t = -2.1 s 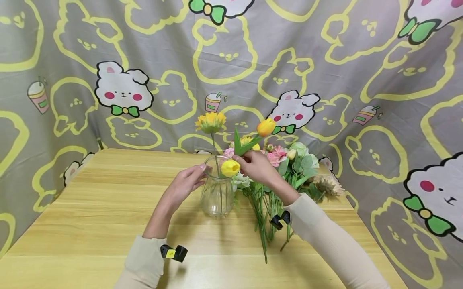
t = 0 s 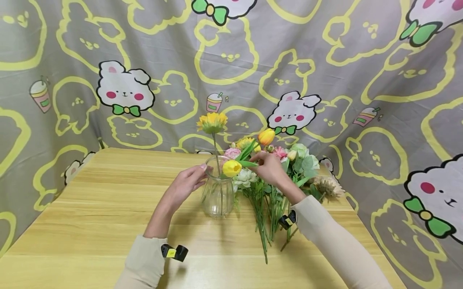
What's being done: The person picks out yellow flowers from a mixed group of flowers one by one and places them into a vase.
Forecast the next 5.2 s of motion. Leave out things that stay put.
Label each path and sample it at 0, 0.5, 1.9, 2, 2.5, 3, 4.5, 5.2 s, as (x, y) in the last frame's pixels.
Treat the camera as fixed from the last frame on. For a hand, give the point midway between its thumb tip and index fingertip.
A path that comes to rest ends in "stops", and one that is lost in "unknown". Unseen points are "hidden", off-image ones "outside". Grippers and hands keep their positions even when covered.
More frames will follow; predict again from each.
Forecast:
yellow tulip: hidden hidden (264, 167) (265, 166) (267, 166) (268, 163) (280, 135) (283, 124)
right hand: (248, 165) (254, 172) (262, 179) (263, 178) (265, 172) (266, 168) (280, 136) (281, 122)

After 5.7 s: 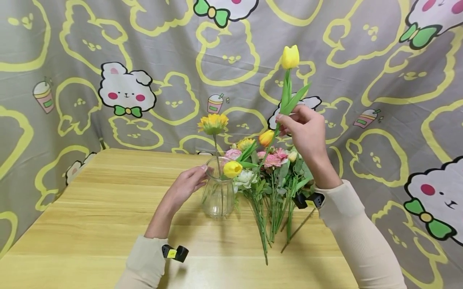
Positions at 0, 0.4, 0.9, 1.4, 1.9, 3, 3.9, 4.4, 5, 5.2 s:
yellow tulip: (280, 119) (279, 117) (272, 118) (256, 128) (237, 142) (223, 155) (222, 158) (205, 166) stops
right hand: (280, 116) (279, 111) (271, 112) (253, 126) (231, 145) (223, 164) (226, 165) (228, 165) (242, 166) (244, 167)

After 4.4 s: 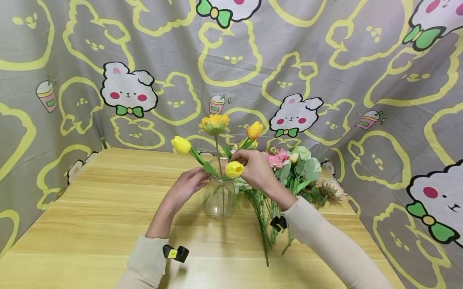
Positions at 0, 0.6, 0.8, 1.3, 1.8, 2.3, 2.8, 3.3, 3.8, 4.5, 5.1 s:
leafy yellow sunflower: (250, 146) (250, 146) (250, 146) (250, 146) (250, 146) (250, 146) (253, 153) (254, 153) (264, 154) (275, 147) (284, 138)
right hand: (229, 166) (243, 167) (246, 168) (255, 165) (263, 165) (262, 174) (261, 176) (261, 176) (263, 168) (272, 152) (281, 142)

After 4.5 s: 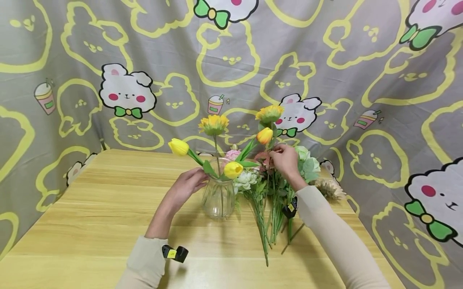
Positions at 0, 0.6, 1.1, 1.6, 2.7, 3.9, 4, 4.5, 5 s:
leafy yellow sunflower: (272, 148) (281, 139) (284, 125) (286, 111) (269, 114) (238, 150) (227, 151) stops
right hand: (271, 152) (280, 142) (280, 127) (282, 113) (259, 116) (235, 157) (235, 154) (238, 155) (237, 158)

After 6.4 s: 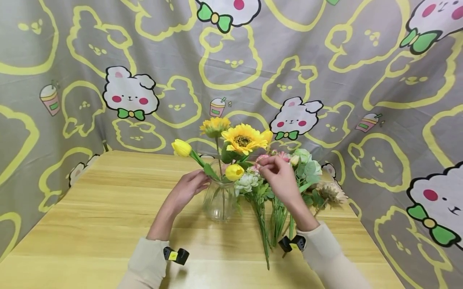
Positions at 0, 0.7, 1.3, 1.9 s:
orange-yellow tulip: (264, 139) (264, 139) (265, 133) (263, 127)
yellow tulip: (206, 169) (206, 169) (209, 165) (211, 159)
leafy yellow sunflower: (236, 156) (236, 156) (237, 150) (238, 145)
clear glass vase: (219, 197) (219, 198) (222, 193) (223, 186)
right hand: (260, 167) (227, 186) (229, 180) (232, 173)

